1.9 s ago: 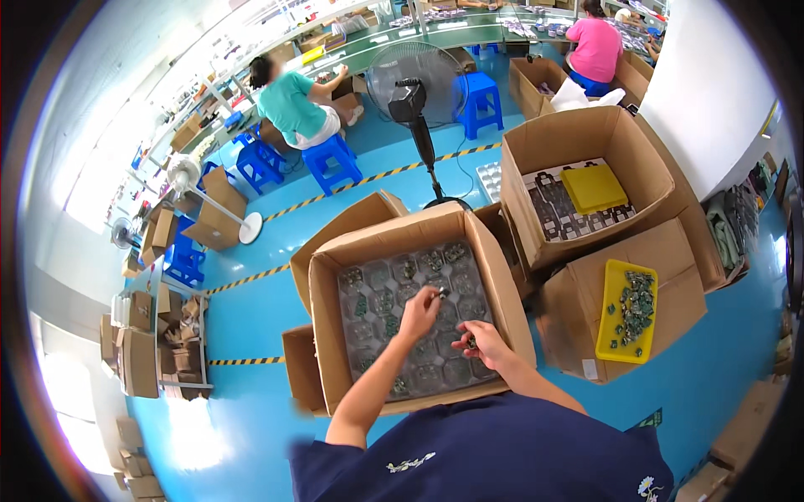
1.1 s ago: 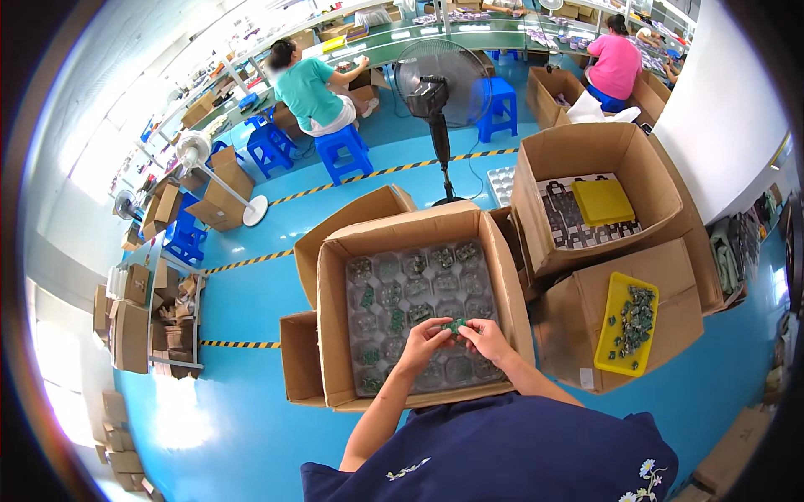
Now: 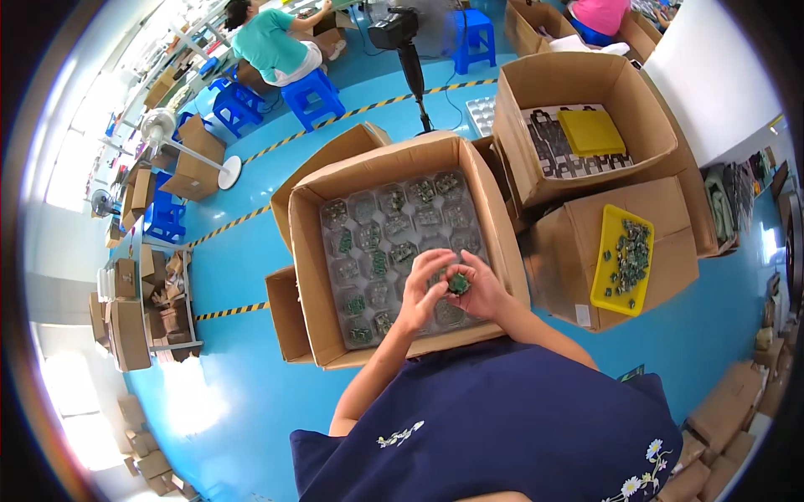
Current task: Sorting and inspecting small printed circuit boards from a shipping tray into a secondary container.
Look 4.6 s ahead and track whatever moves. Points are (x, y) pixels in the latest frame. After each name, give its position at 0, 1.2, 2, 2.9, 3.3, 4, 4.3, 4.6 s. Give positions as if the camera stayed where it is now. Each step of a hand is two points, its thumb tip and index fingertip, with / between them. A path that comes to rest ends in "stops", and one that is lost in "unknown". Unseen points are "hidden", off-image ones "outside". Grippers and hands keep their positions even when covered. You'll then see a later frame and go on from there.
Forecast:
handful of small green circuit boards: (459, 285) (443, 282) (462, 268) (473, 283) (463, 292) (467, 281) (467, 275) (467, 275)
green circuit board strip: (422, 192) (422, 192) (422, 192) (420, 209) (419, 215) (443, 278) (443, 273) (444, 264)
left hand: (444, 283)/(451, 260) (428, 272)/(438, 270) (436, 268)/(431, 261) (428, 201)/(422, 188) (425, 224)/(415, 206) (438, 279)/(436, 273) (440, 278)/(437, 273) (442, 268)/(436, 265)
right hand: (464, 258)/(453, 271) (446, 284)/(439, 267) (452, 265)/(457, 261) (471, 264)/(466, 272) (454, 273)/(449, 264) (455, 278)/(456, 265) (454, 276)/(458, 263) (456, 269)/(460, 259)

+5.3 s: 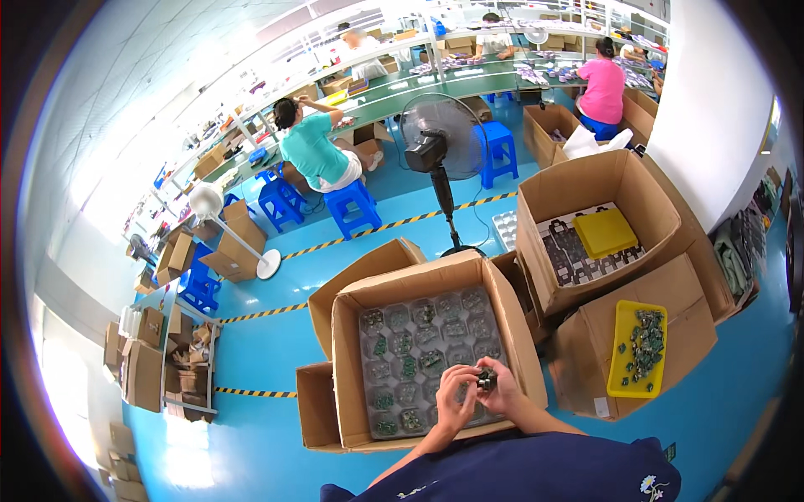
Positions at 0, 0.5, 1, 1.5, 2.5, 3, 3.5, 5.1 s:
handful of small green circuit boards: (486, 379) (604, 355) hidden hidden hidden hidden hidden hidden
green circuit board strip: (423, 310) (423, 310) (423, 310) (423, 310) (455, 363) (459, 356) (480, 368) hidden
left hand: (474, 383)/(476, 378) (556, 458)/(573, 446) (593, 423)/(621, 414) (434, 337)/(432, 328) (453, 369)/(453, 360) (455, 362)/(454, 354) (473, 377)/(476, 362) (462, 377)/(465, 369)
right hand: (490, 358)/(482, 363) (610, 340)/(606, 343) (645, 364)/(635, 365) (622, 369)/(623, 365) (463, 366)/(459, 354) (464, 359)/(464, 352) (490, 355)/(478, 356) (470, 374)/(471, 367)

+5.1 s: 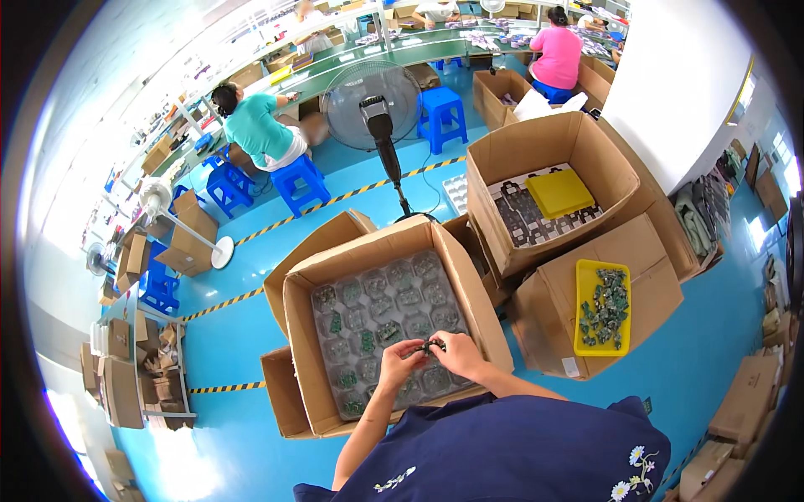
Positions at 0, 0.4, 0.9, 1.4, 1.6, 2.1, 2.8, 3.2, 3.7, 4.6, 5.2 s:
green circuit board strip: (388, 331) (388, 331) (388, 331) (386, 331) (375, 320) (379, 326) (407, 332) (422, 341) (419, 332) (452, 351) hidden
green circuit board strip: (427, 345) (444, 331) (452, 367) hidden hidden hidden hidden hidden hidden hidden hidden
green circuit board strip: (335, 323) (335, 323) (335, 323) (335, 323) (335, 323) (335, 323) (335, 323) (335, 323) (335, 323) (338, 323) (364, 333)
left hand: (422, 351)/(424, 342) (416, 340)/(412, 329) (401, 342)/(400, 334) (389, 330)/(385, 326) (376, 323)/(373, 322) (370, 321)/(375, 318) (404, 330)/(403, 320) (422, 345)/(417, 330) (412, 339)/(409, 331) (349, 326)/(338, 319) (368, 336)/(363, 328)
right hand: (430, 347)/(431, 340) (441, 328)/(437, 323) (440, 346)/(440, 360) (428, 289)/(430, 285) (428, 287)/(428, 280) (427, 291)/(428, 285) (584, 292)/(596, 290) (429, 343)/(424, 336) (424, 336)/(421, 327) (443, 334)/(443, 343) (436, 349)/(431, 342)

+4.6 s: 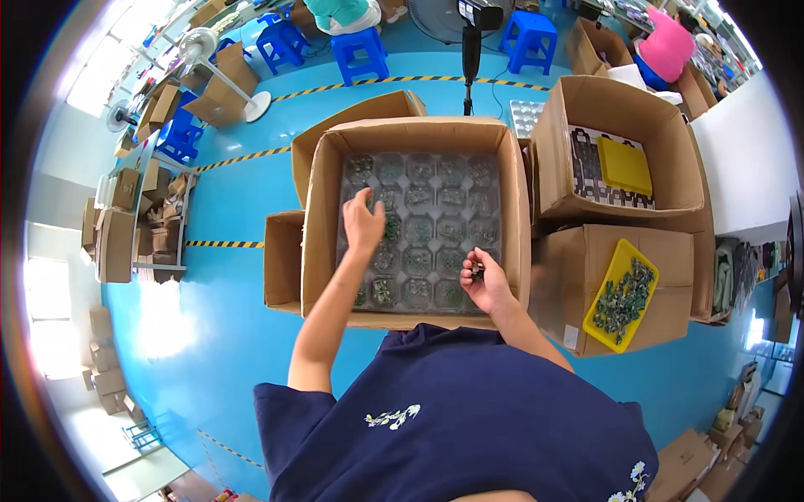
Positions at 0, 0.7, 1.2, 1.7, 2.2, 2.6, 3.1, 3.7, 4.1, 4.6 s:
green circuit board strip: (368, 198) (392, 217) (456, 262) (454, 275) (462, 272) (472, 268) (475, 275) (492, 273) stops
left hand: (378, 205)/(369, 194) (395, 222)/(392, 212) (446, 264)/(451, 258) (444, 268)/(451, 269) (451, 266)/(459, 267) (453, 254)/(456, 249) (442, 248)/(443, 241) (368, 184)/(359, 172) (362, 176)/(359, 165) (370, 168)/(362, 164)
right hand: (476, 249)/(472, 257) (463, 261)/(459, 252) (464, 263)/(463, 259) (465, 275)/(462, 273) (471, 274)/(464, 276) (479, 262)/(466, 257) (477, 248)/(471, 264) (496, 249)/(491, 260) stops

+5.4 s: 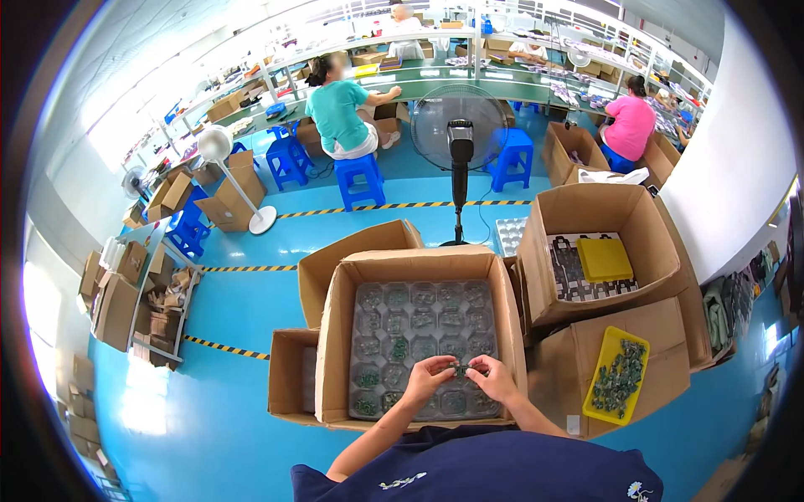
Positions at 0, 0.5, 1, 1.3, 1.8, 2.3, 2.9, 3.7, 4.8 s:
green circuit board strip: (461, 366) (460, 364) (478, 376) (481, 381) (483, 378) (474, 390) hidden hidden hidden
green circuit board strip: (400, 349) (400, 349) (400, 349) (398, 348) (397, 346) (391, 351) (458, 372) (475, 349) (475, 386)
left hand: (453, 368)/(454, 358) (451, 367)/(450, 361) (467, 374)/(470, 360) (409, 351)/(407, 342) (402, 348)/(394, 339) (394, 355)/(388, 345) (445, 370)/(453, 369) (458, 351)/(458, 345) (390, 408)/(387, 405)
right hand: (467, 371)/(469, 364) (463, 367)/(469, 362) (485, 353)/(470, 360) (484, 363)/(477, 367) (484, 360)/(479, 366) (465, 372)/(460, 382) (460, 378)/(462, 368) (475, 352)/(479, 349) (478, 364)/(469, 372)

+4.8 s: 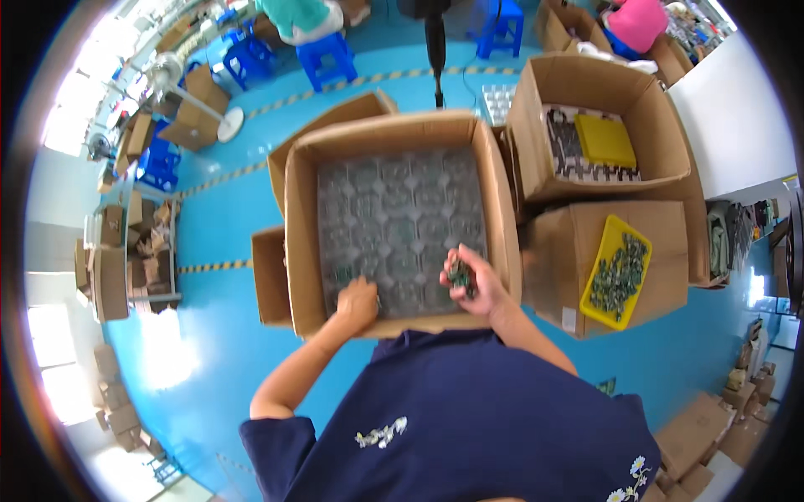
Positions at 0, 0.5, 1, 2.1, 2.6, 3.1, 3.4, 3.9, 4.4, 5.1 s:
green circuit board strip: (374, 299) (376, 278) (425, 269) (491, 278) (543, 295) hidden hidden hidden hidden hidden
left hand: (373, 301)/(370, 297) (369, 274)/(368, 271) (411, 262)/(415, 257) (471, 258)/(479, 254) (515, 279)/(523, 261) (348, 253)/(350, 244) (329, 275)/(320, 263) (346, 310)/(338, 292) (343, 306)/(342, 294) (349, 294)/(345, 285)
right hand: (464, 248)/(454, 258) (434, 267)/(432, 270) (436, 272)/(434, 267) (504, 266)/(492, 267) (560, 280)/(551, 279) (623, 272)/(620, 271) (636, 275)/(633, 273) (524, 248)/(515, 242) (416, 315)/(413, 311) (354, 287)/(345, 280)

